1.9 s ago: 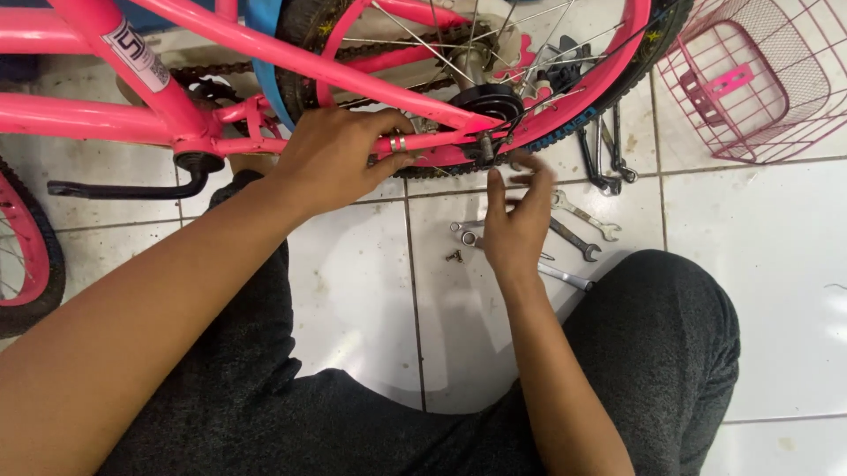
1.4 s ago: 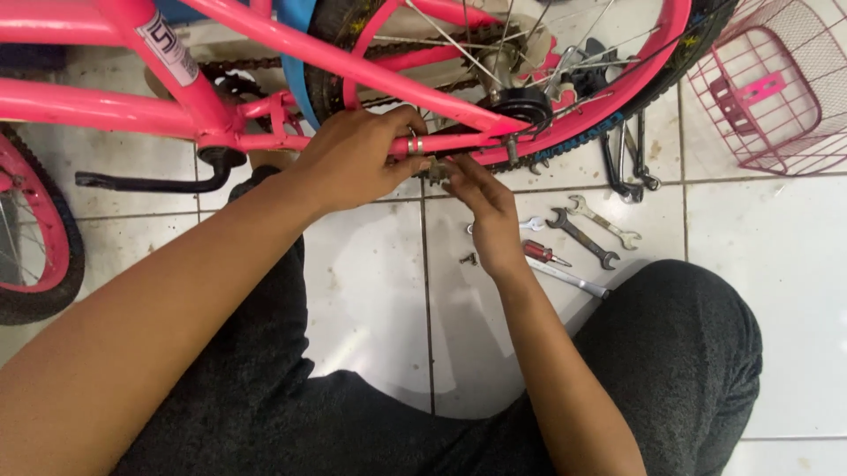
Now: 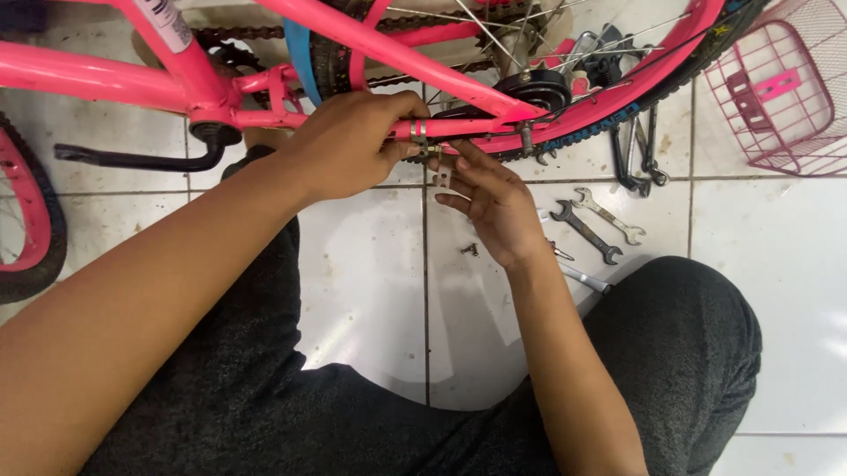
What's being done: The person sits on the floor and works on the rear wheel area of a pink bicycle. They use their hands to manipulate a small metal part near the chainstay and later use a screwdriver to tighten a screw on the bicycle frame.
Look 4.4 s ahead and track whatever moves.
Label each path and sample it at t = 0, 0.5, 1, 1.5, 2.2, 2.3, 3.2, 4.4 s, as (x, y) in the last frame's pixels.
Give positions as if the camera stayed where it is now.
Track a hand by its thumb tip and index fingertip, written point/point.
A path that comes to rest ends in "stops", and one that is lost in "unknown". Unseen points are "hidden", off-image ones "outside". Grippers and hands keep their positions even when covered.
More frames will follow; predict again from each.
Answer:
left hand: (408, 149)/(417, 129) (407, 144)/(416, 119) (415, 151)/(415, 122) (406, 156)/(415, 123) (405, 152)/(416, 121) (410, 157)/(420, 111) (405, 150)/(415, 122) (408, 149)/(413, 122)
right hand: (463, 164)/(449, 142) (448, 180)/(436, 161) (436, 168)/(431, 171) (444, 173)/(425, 172) (432, 186)/(471, 171) (425, 183)/(429, 157) (416, 183)/(427, 148) (415, 183)/(420, 172)

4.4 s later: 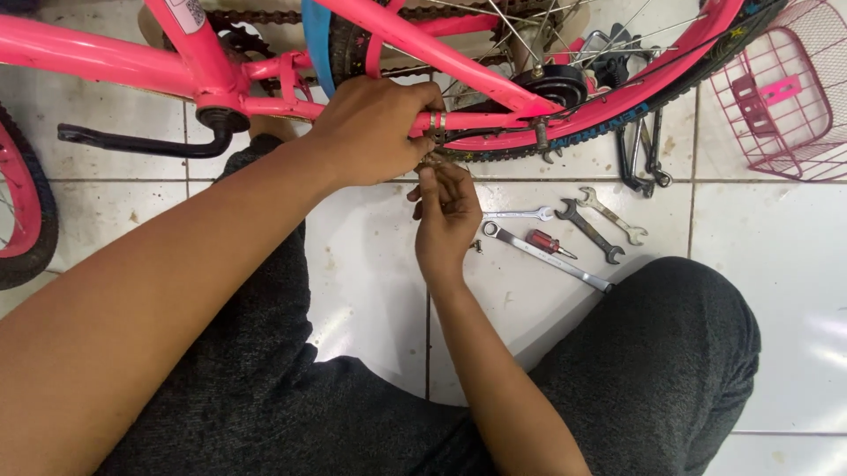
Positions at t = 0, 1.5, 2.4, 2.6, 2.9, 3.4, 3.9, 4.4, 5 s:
right hand: (427, 175)/(432, 164) (431, 157)/(419, 156) (431, 158)/(425, 160) (429, 155)/(424, 154) (430, 156)/(432, 155) (429, 160)/(426, 161) (430, 156)/(426, 159) (424, 157)/(422, 159) (424, 154)/(422, 154)

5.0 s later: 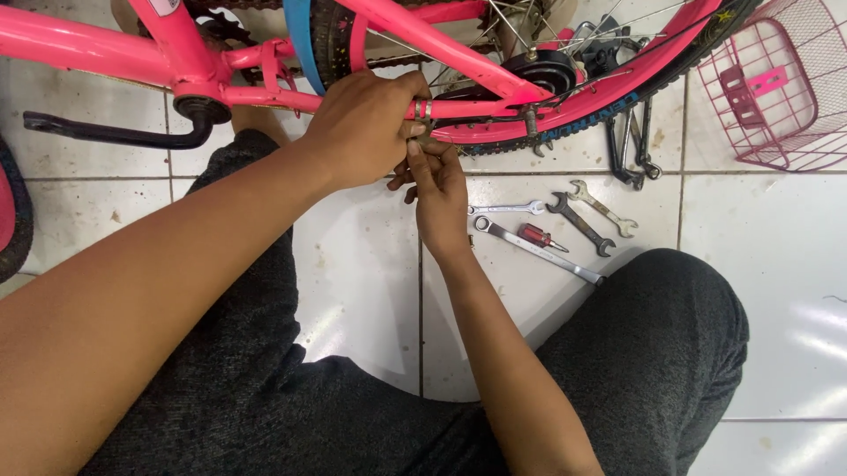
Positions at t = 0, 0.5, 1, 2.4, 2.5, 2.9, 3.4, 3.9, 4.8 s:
left hand: (410, 129)/(416, 102) (407, 127)/(418, 102) (411, 127)/(415, 118) (409, 125)/(413, 121) (411, 126)/(414, 116) (405, 128)/(410, 123) stops
right hand: (414, 149)/(412, 150) (434, 147)/(436, 136) (424, 149)/(427, 137) (428, 147)/(428, 137) (429, 146)/(428, 137) (428, 150)/(428, 141) (426, 151)/(426, 141) (426, 146)/(429, 135) (442, 142)/(431, 134)

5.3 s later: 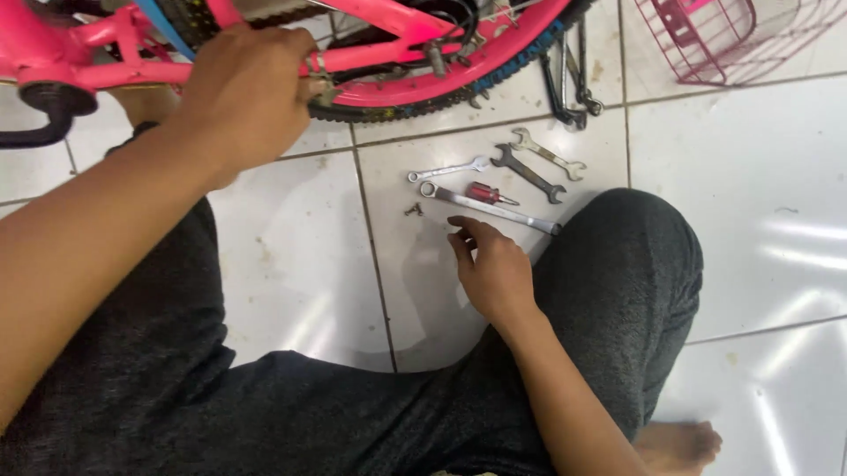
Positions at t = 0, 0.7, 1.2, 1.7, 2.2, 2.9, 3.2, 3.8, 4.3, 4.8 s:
small metal bolt: (413, 210) (419, 206) (421, 196) (415, 185) (405, 191) (408, 191) (414, 188) (412, 195) (397, 202) (396, 201)
left hand: (309, 87)/(303, 62) (302, 83)/(294, 53) (311, 84)/(301, 70) (312, 85)/(299, 73) (318, 84)/(308, 68) (317, 103)/(319, 52) (318, 97)/(315, 36) (395, 193)/(393, 189) (395, 189)/(371, 197) (386, 196)/(372, 205)
right hand: (456, 242)/(453, 223) (424, 214)/(438, 206) (422, 202)/(416, 199) (415, 194)/(413, 187) (406, 198)/(405, 193) (407, 200)/(407, 193) (412, 196)/(412, 190) (411, 199)/(407, 197) (397, 208)/(404, 199) (399, 208)/(399, 196)

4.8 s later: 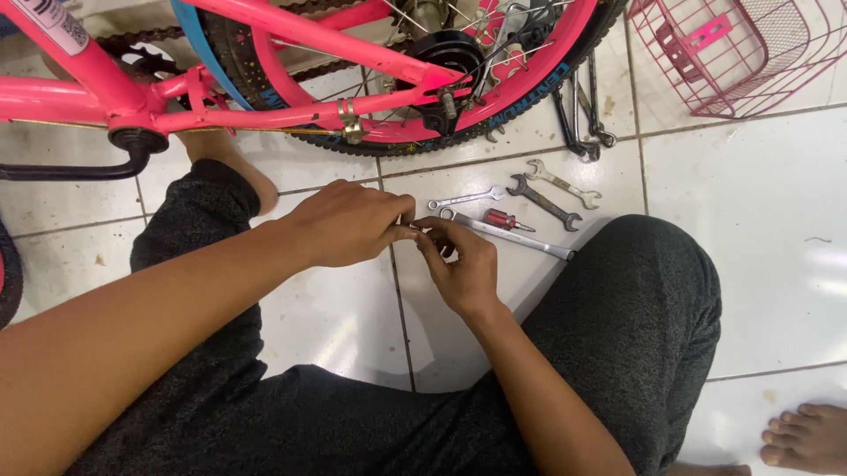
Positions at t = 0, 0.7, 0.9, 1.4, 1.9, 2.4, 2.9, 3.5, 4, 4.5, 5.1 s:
small metal bolt: (416, 229) (414, 233) (415, 234) (417, 226) (410, 239) (409, 235) (435, 234) stops
left hand: (406, 225)/(393, 232) (400, 227)/(391, 237) (404, 221)/(380, 247) (400, 220)/(397, 221) (406, 229)/(377, 254) (404, 219)/(379, 248) (386, 226)/(383, 233) (412, 217)/(418, 232) (391, 202)/(390, 197) (347, 136)/(360, 94) (353, 131)/(359, 107)
right hand: (419, 235)/(419, 224) (417, 233)/(418, 226) (414, 237)/(417, 229) (422, 230)/(419, 224) (409, 241)/(408, 235) (412, 236)/(414, 232) (448, 236)/(444, 231) (435, 225)/(425, 210) (474, 168)/(458, 164) (448, 140)/(457, 133) (409, 142)/(402, 153)

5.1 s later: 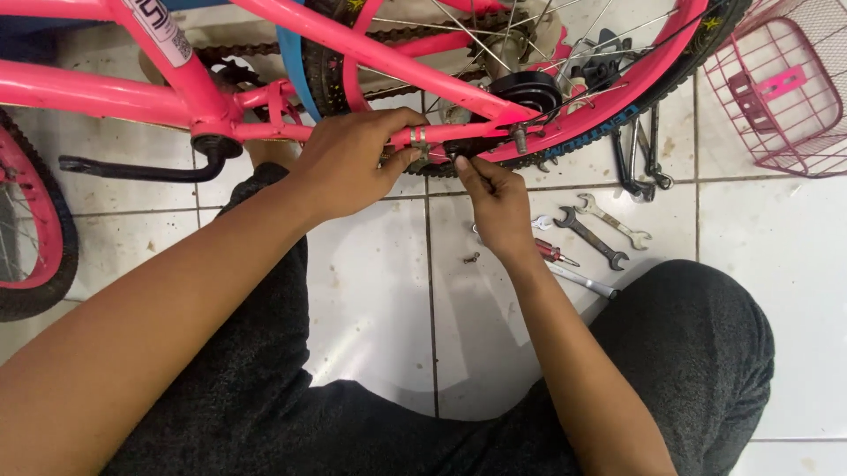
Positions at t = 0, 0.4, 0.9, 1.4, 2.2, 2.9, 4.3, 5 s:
left hand: (414, 154)/(421, 131) (410, 155)/(417, 136) (411, 151)/(419, 133) (412, 151)/(418, 133) (414, 154)/(418, 141) (411, 156)/(415, 143) (404, 152)/(404, 143) (414, 147)/(416, 118)
right hand: (461, 165)/(453, 174) (449, 174)/(452, 175) (433, 211)/(431, 212) (452, 174)/(454, 158) (422, 184)/(415, 199) (511, 172)/(516, 165) (462, 147)/(458, 154) (463, 144)/(453, 158)

